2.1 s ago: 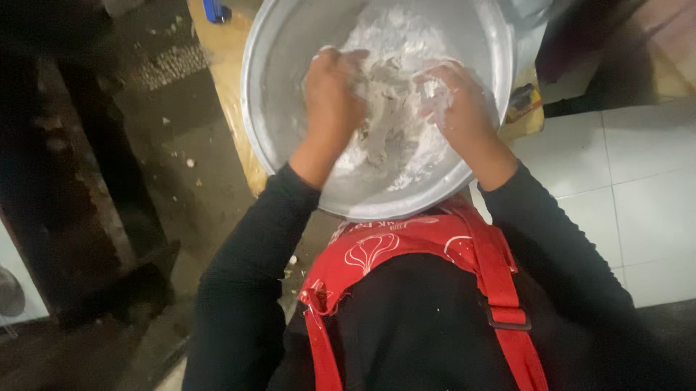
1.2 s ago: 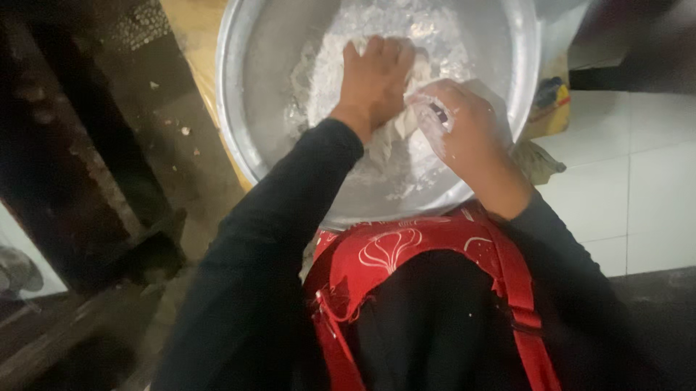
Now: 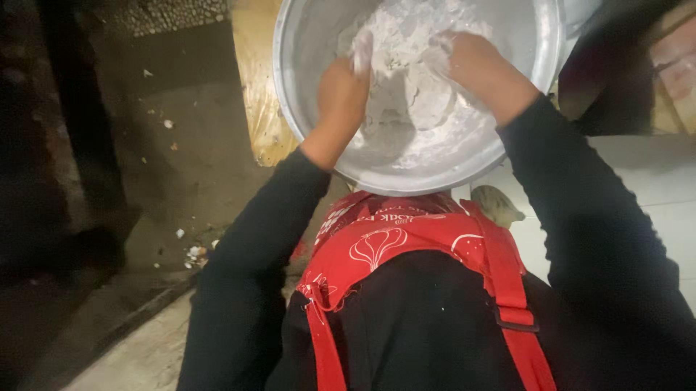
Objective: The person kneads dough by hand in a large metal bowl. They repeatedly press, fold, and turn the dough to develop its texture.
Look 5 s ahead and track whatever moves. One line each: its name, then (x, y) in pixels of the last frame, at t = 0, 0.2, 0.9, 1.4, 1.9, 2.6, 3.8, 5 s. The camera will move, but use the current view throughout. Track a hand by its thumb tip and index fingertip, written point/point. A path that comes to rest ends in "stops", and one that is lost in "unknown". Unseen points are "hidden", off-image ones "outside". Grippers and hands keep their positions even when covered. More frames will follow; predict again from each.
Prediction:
lump of white dough: (408, 92) (412, 89) (397, 84) (402, 64) (414, 66) (415, 65) (398, 72) (424, 68)
left hand: (371, 63)/(364, 71) (396, 73)/(391, 50) (388, 50)/(395, 66) (371, 37)/(390, 39) (369, 50)/(366, 50) (379, 79)/(376, 60) (411, 184)/(429, 154) (412, 182)/(429, 143)
right hand: (427, 61)/(430, 42) (418, 96)/(428, 44) (392, 95)/(391, 56) (390, 40)/(384, 18) (394, 122)/(396, 112) (425, 63)/(402, 16) (400, 27)/(405, 23) (462, 40)/(446, 23)

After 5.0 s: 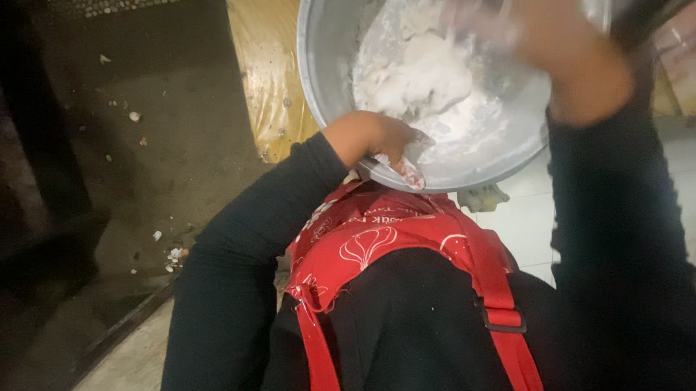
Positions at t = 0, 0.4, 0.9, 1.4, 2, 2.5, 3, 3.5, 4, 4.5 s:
lump of white dough: (422, 74) (422, 78) (451, 113) (395, 68) (434, 9) (423, 72) (428, 89) (444, 117) (407, 63) (400, 58)
left hand: (406, 187)/(422, 145) (378, 182)/(393, 159) (381, 174)/(392, 163) (396, 167)/(399, 161) (396, 180)/(403, 161) (394, 172)/(403, 159) (395, 176)/(404, 162) (399, 170)/(410, 161) (420, 171)/(417, 163) (413, 176)/(416, 166)
right hand: (462, 47)/(444, 27) (398, 49)/(414, 16) (454, 144)/(424, 137) (391, 75)/(382, 50) (456, 48)/outside (457, 35)/(455, 25) (403, 84)/(405, 35) (457, 154)/(432, 127) (388, 61)/(394, 42) (395, 18)/(394, 4)

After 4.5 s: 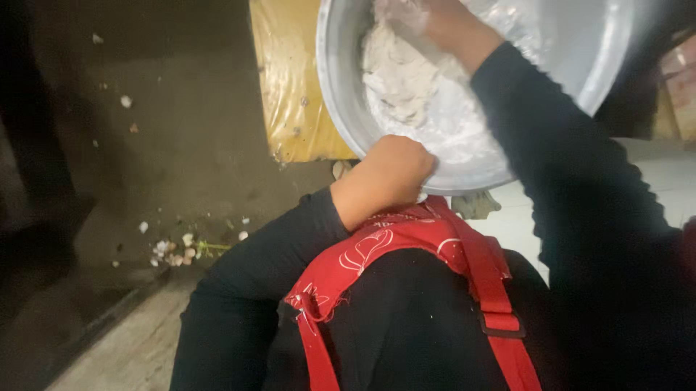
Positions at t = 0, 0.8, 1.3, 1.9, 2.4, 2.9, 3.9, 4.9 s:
lump of white dough: (402, 65) (430, 48) (425, 99) (421, 100) (399, 78) (425, 49) (387, 35) (420, 66)
left hand: (414, 183)/(417, 173) (412, 195)/(419, 180) (411, 192)/(418, 179) (417, 188)/(420, 173) (418, 186)/(418, 176) (416, 192)/(420, 176) (422, 196)/(428, 180) (424, 199)/(426, 184)
right hand: (399, 25)/(399, 12) (452, 3)/outside (435, 99)/(440, 59) (404, 126)/(387, 83) (381, 52)/(397, 36) (446, 34)/(446, 22) (416, 52)/(415, 7) (413, 41)/(403, 35)

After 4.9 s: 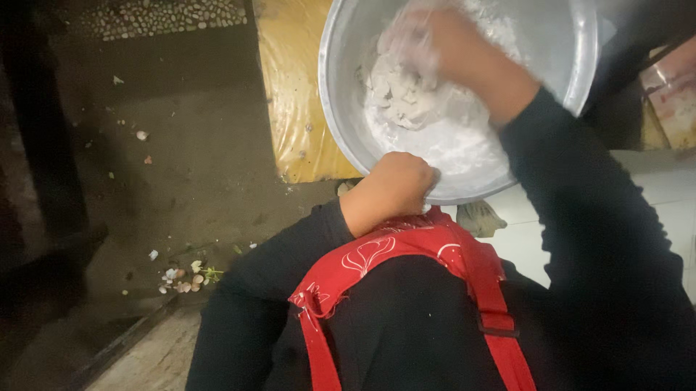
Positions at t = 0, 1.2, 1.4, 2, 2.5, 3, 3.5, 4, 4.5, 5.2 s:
lump of white dough: (411, 78) (443, 108) (423, 99) (400, 79) (400, 109) (401, 102) (415, 131) (402, 116) (384, 109) (397, 109)
left hand: (418, 204)/(420, 189) (434, 79)/(422, 74) (419, 89)/(401, 68) (384, 55)/(373, 55) (373, 65)/(354, 59) (375, 73)/(372, 67) (400, 147)/(415, 114) (415, 139)/(437, 114) (414, 89)/(413, 79) (381, 59)/(382, 45)
right hand: (403, 55)/(394, 50) (455, 135)/(446, 107) (430, 118)/(428, 106) (400, 80)/(404, 63) (430, 119)/(413, 90) (417, 73)/(415, 74) (449, 56)/(448, 50) (450, 56)/(444, 48) (446, 53)/(440, 47) (430, 75)/(438, 52)

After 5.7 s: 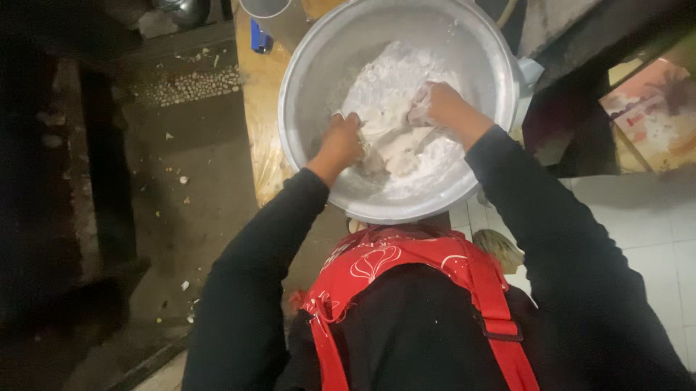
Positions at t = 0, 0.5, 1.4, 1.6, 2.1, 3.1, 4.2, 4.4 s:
lump of white dough: (394, 143) (399, 143) (397, 105) (396, 101) (401, 142) (402, 115) (408, 139) (410, 131)
left hand: (361, 145)/(359, 122) (398, 160)/(394, 107) (389, 122)/(378, 106) (388, 110)/(379, 97) (401, 170)/(390, 159) (390, 107)/(367, 106) (403, 149)/(403, 117) (404, 131)/(402, 103)
right hand: (412, 115)/(417, 94) (419, 152)/(402, 121) (408, 94)/(403, 87) (411, 90)/(409, 84) (407, 162)/(406, 127) (414, 111)/(414, 97) (417, 134)/(414, 116) (420, 118)/(421, 103)

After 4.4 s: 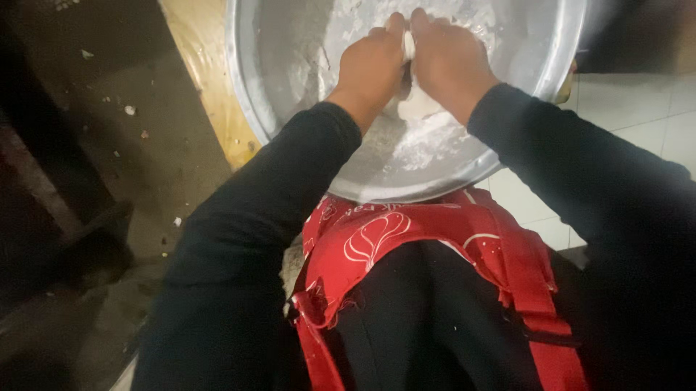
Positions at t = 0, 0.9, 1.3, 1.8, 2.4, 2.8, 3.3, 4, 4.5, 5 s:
lump of white dough: (408, 71) (410, 39) (383, 70) (400, 75) (396, 114) (393, 79) (401, 82) (383, 51) (399, 80) (365, 44)
left hand: (399, 69)/(395, 30) (400, 81)/(374, 25) (339, 64)/(340, 51) (380, 89)/(364, 33) (385, 124)/(374, 100) (382, 85)/(367, 68) (375, 97)/(371, 71) (367, 109)/(364, 108) (419, 201)/(425, 150) (415, 185)/(440, 148)
right hand: (422, 53)/(423, 29) (417, 90)/(439, 11) (439, 64)/(436, 44) (413, 92)/(422, 31) (406, 119)/(400, 100) (407, 66)/(402, 47) (422, 71)/(421, 33) (410, 31)/(407, 3) (392, 115)/(359, 71) (337, 28)/outside

